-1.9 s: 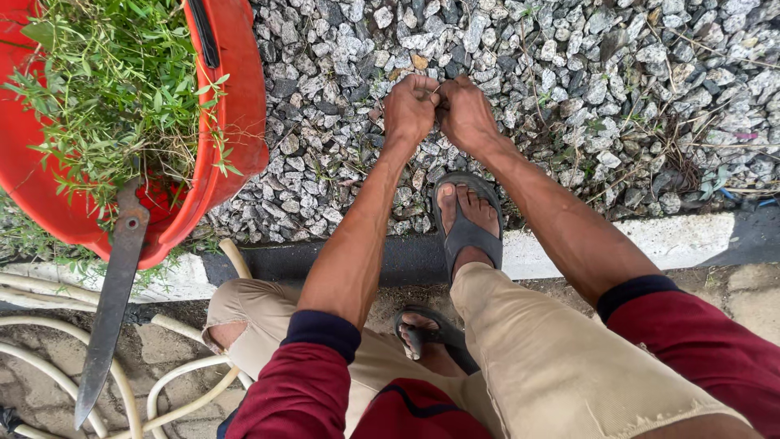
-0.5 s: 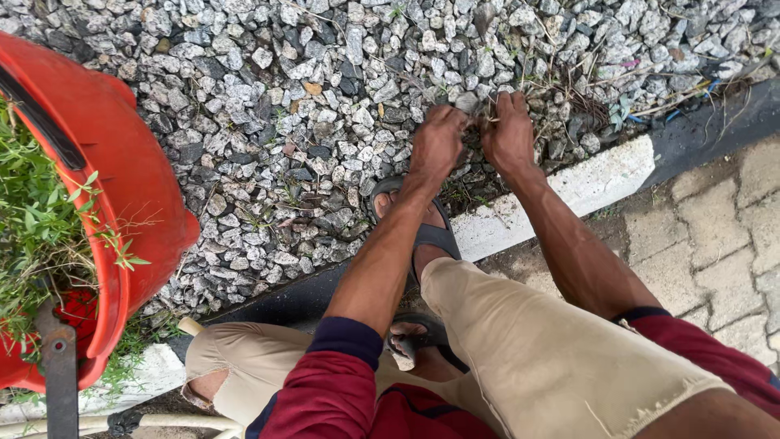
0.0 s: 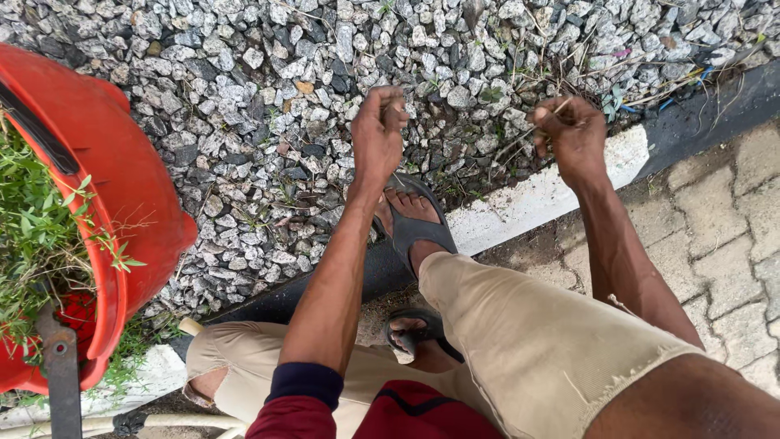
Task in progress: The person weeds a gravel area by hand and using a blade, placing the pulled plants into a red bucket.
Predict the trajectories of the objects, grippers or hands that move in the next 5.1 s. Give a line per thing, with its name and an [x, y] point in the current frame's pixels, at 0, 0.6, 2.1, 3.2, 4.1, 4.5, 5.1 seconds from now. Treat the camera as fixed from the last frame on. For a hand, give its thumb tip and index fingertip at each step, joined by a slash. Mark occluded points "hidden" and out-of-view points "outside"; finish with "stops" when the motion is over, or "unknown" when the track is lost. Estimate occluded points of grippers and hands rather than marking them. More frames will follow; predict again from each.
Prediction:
handful of weeds and dry stems: [548, 119] [490, 135] [509, 171] [489, 207] [458, 206] [495, 170] [480, 86]
left hand: [402, 111]/[406, 104] [450, 147]/[453, 147] [427, 121]/[432, 110] [439, 189]/[443, 186] [434, 158]/[434, 152] [418, 145]/[417, 146] [423, 143]/[427, 137]
right hand: [535, 116]/[533, 116] [493, 138]/[488, 140] [498, 162]/[500, 159] [478, 210]/[490, 199] [456, 217]/[455, 194] [493, 174]/[487, 165] [496, 92]/[488, 88]

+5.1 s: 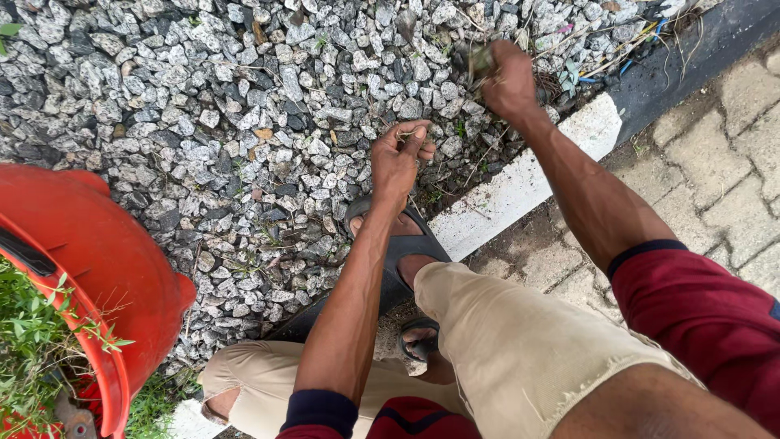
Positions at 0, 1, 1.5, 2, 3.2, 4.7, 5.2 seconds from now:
handful of weeds and dry stems: [479, 61] [488, 152] [521, 174] [461, 191] [452, 191] [565, 137] [525, 141]
left hand: [423, 130]/[428, 123] [423, 123]/[428, 115] [439, 143]/[443, 133] [434, 138]/[437, 127] [404, 135]/[399, 137] [410, 148]/[406, 148] [446, 167]/[450, 158]
right hand: [496, 64]/[487, 61] [486, 155]/[479, 152] [511, 168]/[503, 168] [473, 200]/[467, 180] [468, 200]/[454, 191] [559, 136]/[551, 134] [518, 143]/[510, 142]

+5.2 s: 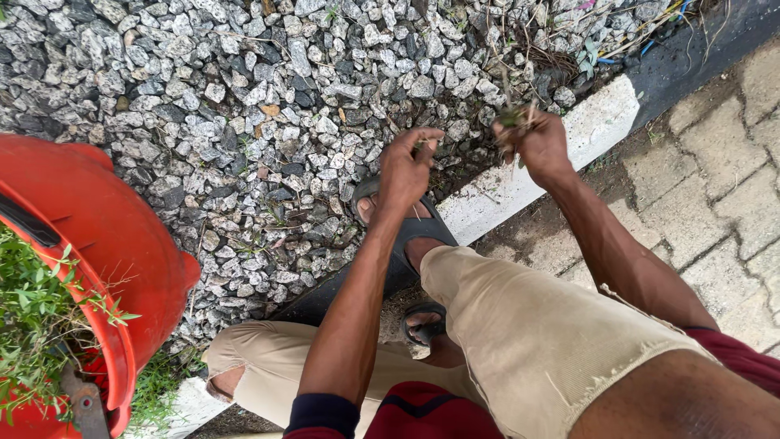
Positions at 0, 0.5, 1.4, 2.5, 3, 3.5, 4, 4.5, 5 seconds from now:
handful of weeds and dry stems: [514, 119] [557, 113] [17, 309] hidden hidden hidden hidden hidden hidden
left hand: [434, 145]/[439, 136] [454, 168]/[459, 161] [25, 356]/outside [293, 208]/[282, 201] [289, 218]/[284, 219] [271, 251]/[267, 251] [291, 244]/[285, 236] [297, 223]/[294, 228] [291, 227]/[288, 215]
right hand: [507, 122]/[499, 121] [539, 109]/[539, 105] [29, 287]/outside [277, 220]/[277, 214] [283, 209]/[264, 205] [287, 235]/[290, 229] [276, 181]/[273, 180] [327, 203]/[314, 201] [302, 170]/[305, 170]

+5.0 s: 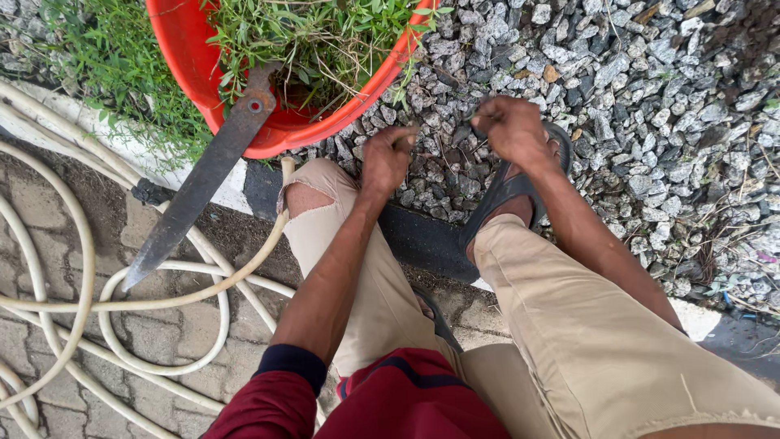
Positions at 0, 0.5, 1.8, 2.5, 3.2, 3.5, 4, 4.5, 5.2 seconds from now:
small broad-leaved weed: hidden hidden hidden hidden outside outside outside outside [629, 116]
left hand: [409, 142]/[418, 132] [489, 101]/[485, 83] outside outside [493, 58]/[486, 5] [480, 64]/[474, 15] [478, 63]/[473, 13] [479, 70]/[478, 25] [421, 127]/[435, 95]
right hand: [475, 123]/[475, 125] [551, 82]/[550, 84] [576, 21]/[567, 10] [595, 17]/[602, 6] outside outside outside outside [611, 117]/[601, 107]

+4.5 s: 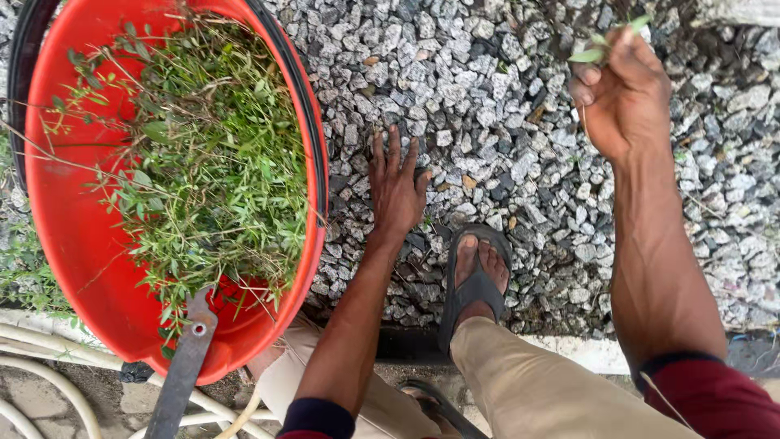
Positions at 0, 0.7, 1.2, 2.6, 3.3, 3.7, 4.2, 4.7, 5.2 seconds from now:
small broad-leaved weed: [606, 46] [570, 188] hidden [419, 158] [444, 223] [445, 230] [457, 228] [503, 201] [588, 137]
left hand: [428, 172]/[414, 137] [393, 237]/[395, 209] [411, 223]/[416, 225] [344, 279]/[342, 274] [356, 281]/[356, 267] [360, 268]/[362, 265] [346, 272]/[349, 265] [419, 239]/[420, 234] [435, 239]/[435, 231]
right hand: [613, 33]/[609, 43] [554, 192]/[542, 185] [461, 228]/[449, 227] [419, 155]/[415, 160] [425, 224]/[425, 222] [423, 232]/[423, 229] [437, 229]/[435, 227] [490, 200]/[483, 201] [580, 141]/[585, 138]

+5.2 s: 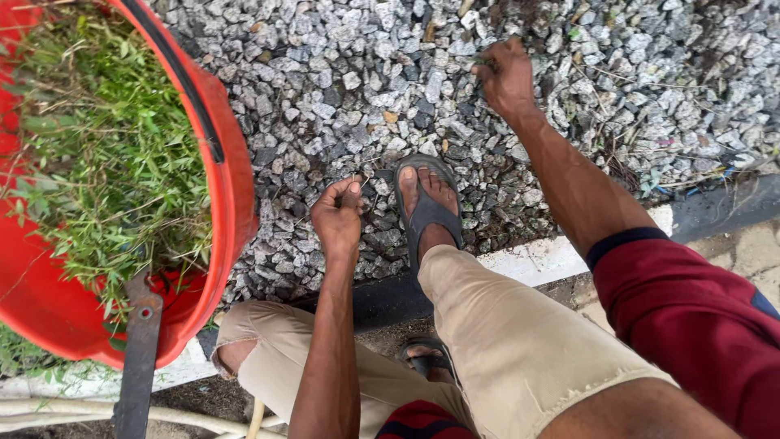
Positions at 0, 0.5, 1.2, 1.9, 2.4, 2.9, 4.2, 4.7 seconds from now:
red plastic bucket of weeds: [116, 183] [116, 183] [116, 183] [130, 137] outside outside outside outside
long metal blade: [138, 363] [138, 363] [138, 363] [106, 391] outside outside outside outside
cream garden hose: [104, 417] [104, 417] [104, 417] [104, 417] [104, 417] [104, 417] outside outside
left hand: [358, 184]/[358, 179] [354, 187]/[354, 180] [241, 265]/[213, 251] [180, 289]/[157, 294] outside outside [285, 400]/[281, 388] [101, 178]/[95, 163]
right hand: [480, 67]/[483, 62] [642, 18]/[642, 18] [255, 168]/[230, 138] [359, 234]/[348, 225] [397, 256]/[395, 252] [399, 267]/[395, 264] [198, 226]/[196, 223] [42, 45]/outside

